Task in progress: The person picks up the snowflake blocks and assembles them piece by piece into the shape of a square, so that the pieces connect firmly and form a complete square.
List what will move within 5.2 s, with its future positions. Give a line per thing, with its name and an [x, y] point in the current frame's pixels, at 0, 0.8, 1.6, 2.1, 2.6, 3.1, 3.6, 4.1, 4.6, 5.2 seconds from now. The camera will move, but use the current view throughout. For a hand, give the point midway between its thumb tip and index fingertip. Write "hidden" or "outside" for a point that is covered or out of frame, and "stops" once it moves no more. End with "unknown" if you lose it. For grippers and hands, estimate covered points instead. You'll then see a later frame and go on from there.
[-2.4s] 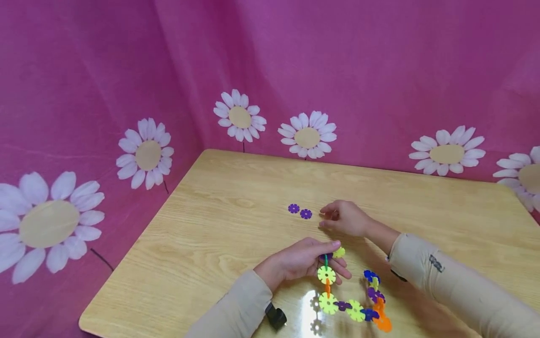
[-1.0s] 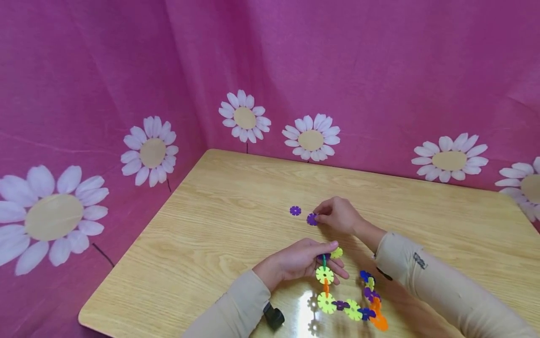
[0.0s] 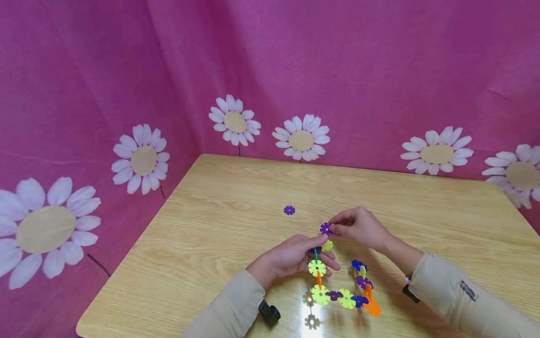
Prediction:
purple snowflake block: [326, 229] [341, 237] [338, 240] [336, 241] stops
right hand: [331, 225] [346, 231] [342, 233] [341, 237] [344, 220] [329, 218] [309, 213] [297, 208] [294, 211] [303, 213]

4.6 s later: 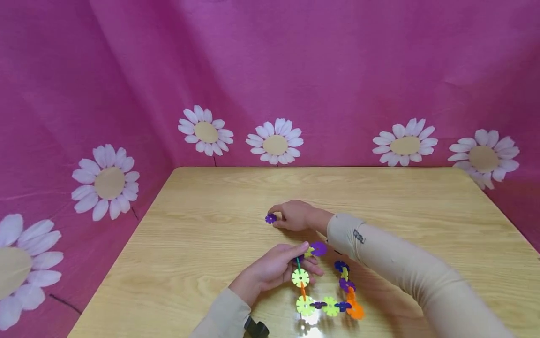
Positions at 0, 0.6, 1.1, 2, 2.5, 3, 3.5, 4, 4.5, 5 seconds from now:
multicolored snowflake block frame: [326, 286] [326, 286] [327, 284] [322, 282] [322, 283] [319, 285] [317, 286] [316, 288] [315, 291] [318, 287]
purple snowflake block: [271, 218] [278, 221] [291, 221] [323, 238] [329, 243] [325, 247] [325, 250] [322, 249] [322, 251] [323, 246]
left hand: [315, 250] [316, 252] [316, 249] [311, 248] [311, 249] [309, 251] stops
right hand: [274, 218] [283, 219] [297, 216] [328, 233] [334, 238] [331, 243] [329, 247] [327, 247] [326, 249] [330, 241]

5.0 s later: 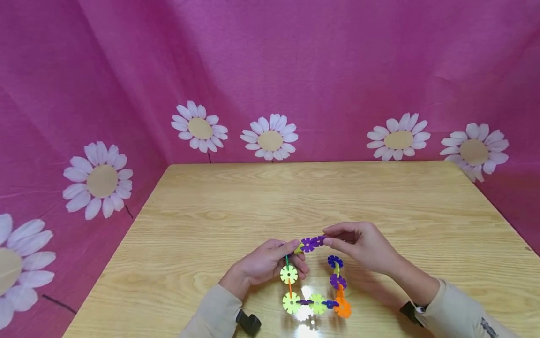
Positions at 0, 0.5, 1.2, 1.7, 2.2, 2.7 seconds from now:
multicolored snowflake block frame: [314, 281] [314, 278] [303, 278] stops
purple snowflake block: [319, 240] [316, 238] [309, 243] [312, 248] [315, 252] [316, 252]
right hand: [325, 236] [337, 253] [336, 255] stops

